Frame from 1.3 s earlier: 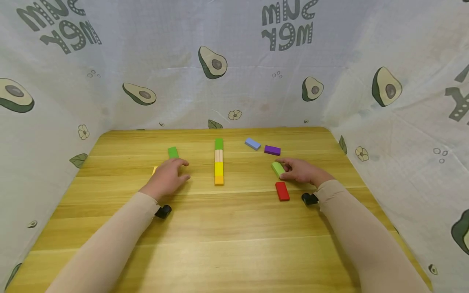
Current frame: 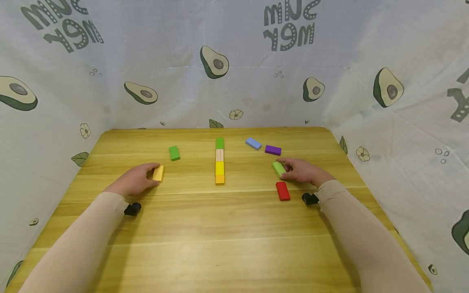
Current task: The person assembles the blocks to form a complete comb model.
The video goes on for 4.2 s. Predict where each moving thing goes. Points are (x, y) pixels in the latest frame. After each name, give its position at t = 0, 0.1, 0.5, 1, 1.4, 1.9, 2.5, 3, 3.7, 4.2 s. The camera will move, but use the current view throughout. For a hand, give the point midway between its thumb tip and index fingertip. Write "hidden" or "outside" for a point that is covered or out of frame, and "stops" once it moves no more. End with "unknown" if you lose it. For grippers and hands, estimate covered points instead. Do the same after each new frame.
pale yellow-orange block: (158, 173) (158, 174) (158, 173) (164, 176) (179, 182) (195, 187) (205, 191) (211, 195) (215, 198) (217, 198)
left hand: (166, 174) (166, 174) (166, 174) (173, 177) (187, 183) (203, 189) (214, 193) (219, 197) (224, 200) (226, 201)

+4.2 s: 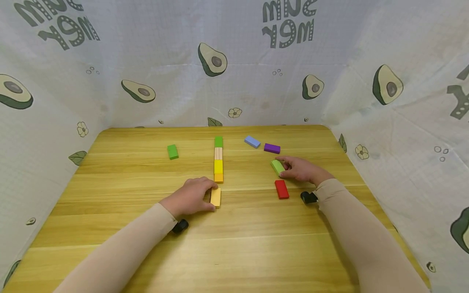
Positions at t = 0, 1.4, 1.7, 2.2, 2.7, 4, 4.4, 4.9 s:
left hand: (225, 200) (226, 193) (226, 193) (226, 193) (226, 192) (180, 151) stops

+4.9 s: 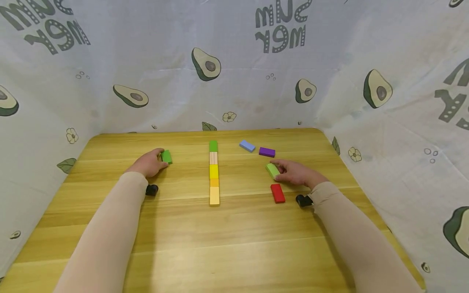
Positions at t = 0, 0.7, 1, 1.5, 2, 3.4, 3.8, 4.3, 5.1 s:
green block: (167, 157) (167, 157) (167, 157) (167, 157) (164, 159) (209, 218) (211, 219) (213, 217) (215, 215)
left hand: (173, 156) (173, 157) (173, 156) (173, 157) (171, 159) (218, 219) (220, 220) stops

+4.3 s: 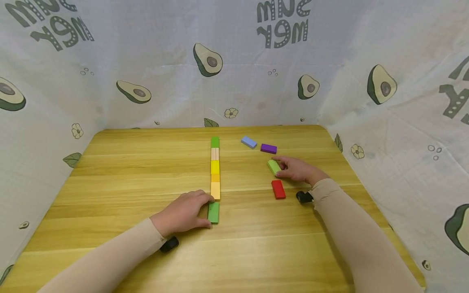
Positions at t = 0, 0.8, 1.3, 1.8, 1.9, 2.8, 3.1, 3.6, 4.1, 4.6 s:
left hand: (221, 215) (222, 213) (222, 213) (222, 213) (222, 213) (222, 204) (222, 200) (223, 195) (223, 191) (224, 188)

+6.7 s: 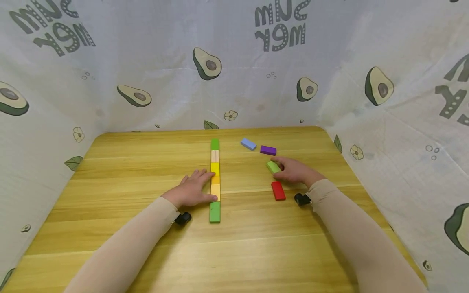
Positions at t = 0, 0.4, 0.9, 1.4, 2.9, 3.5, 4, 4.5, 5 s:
light lime-green block: (274, 168) (272, 164) (251, 151) (231, 140) (226, 142) stops
right hand: (281, 168) (283, 165) (262, 152) (243, 140) (239, 139) (238, 140) (238, 141) (237, 141) (242, 135)

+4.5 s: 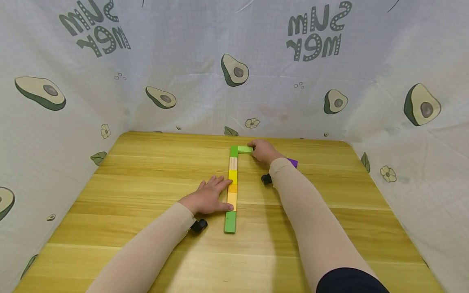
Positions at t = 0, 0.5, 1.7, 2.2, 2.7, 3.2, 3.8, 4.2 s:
right hand: (258, 150) (264, 143) (280, 156) (281, 156) (281, 156) (283, 155) (284, 153) (276, 157)

